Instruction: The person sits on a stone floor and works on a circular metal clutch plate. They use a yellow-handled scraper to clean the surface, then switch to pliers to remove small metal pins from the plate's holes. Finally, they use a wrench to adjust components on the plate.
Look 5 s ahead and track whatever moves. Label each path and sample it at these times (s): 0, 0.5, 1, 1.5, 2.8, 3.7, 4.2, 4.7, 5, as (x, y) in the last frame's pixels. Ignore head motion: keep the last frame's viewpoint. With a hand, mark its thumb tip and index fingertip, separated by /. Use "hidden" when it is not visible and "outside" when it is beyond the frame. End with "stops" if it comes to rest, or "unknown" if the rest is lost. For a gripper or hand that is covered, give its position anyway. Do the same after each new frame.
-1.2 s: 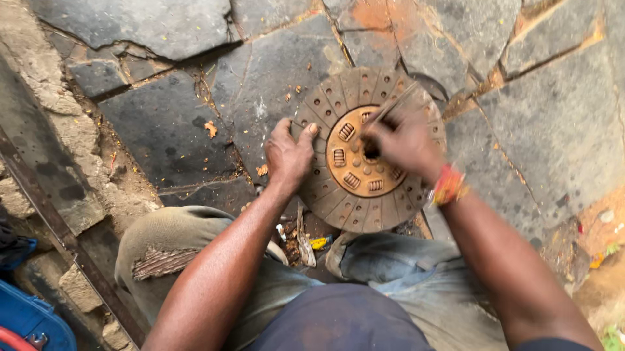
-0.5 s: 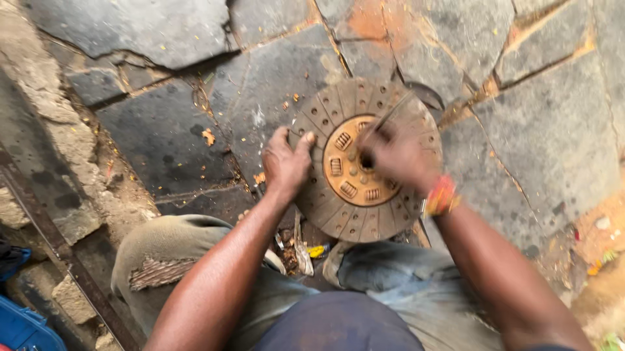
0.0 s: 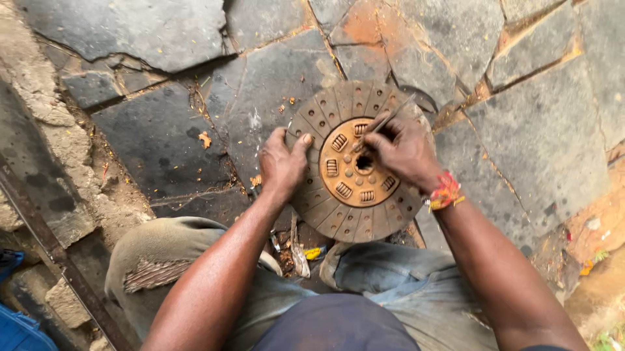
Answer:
thin flat metal scraper: (383, 120) (376, 177) (379, 177) (380, 189) (388, 170) (376, 193) (360, 221) (380, 201) (379, 218)
right hand: (371, 130)/(369, 131) (365, 179)/(365, 170) (367, 177)/(364, 168) (361, 166)/(357, 158) (369, 155)/(369, 146) (358, 179)/(357, 181) (351, 193)/(350, 185) (359, 182)/(358, 173) (362, 201)/(362, 196)

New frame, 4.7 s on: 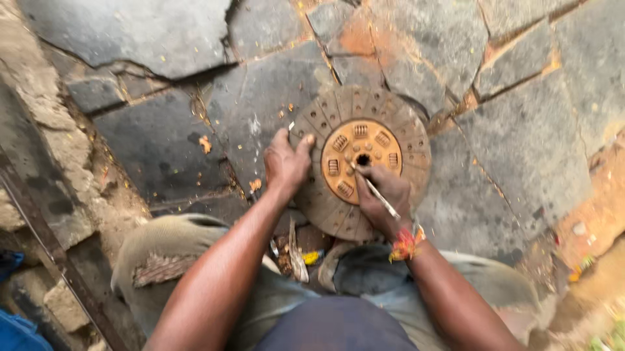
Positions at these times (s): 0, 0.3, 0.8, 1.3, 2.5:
thin flat metal scraper: (375, 191) (374, 208) (394, 178) (373, 202) (377, 221)
left hand: (311, 133)/(298, 137) (306, 132)/(295, 134) (305, 129)/(294, 130) (308, 128)/(294, 129) (309, 133)/(284, 120)
right hand: (355, 175)/(355, 166) (358, 193)/(358, 188) (368, 175)/(370, 176) (357, 191)/(357, 185) (398, 241)/(380, 222)

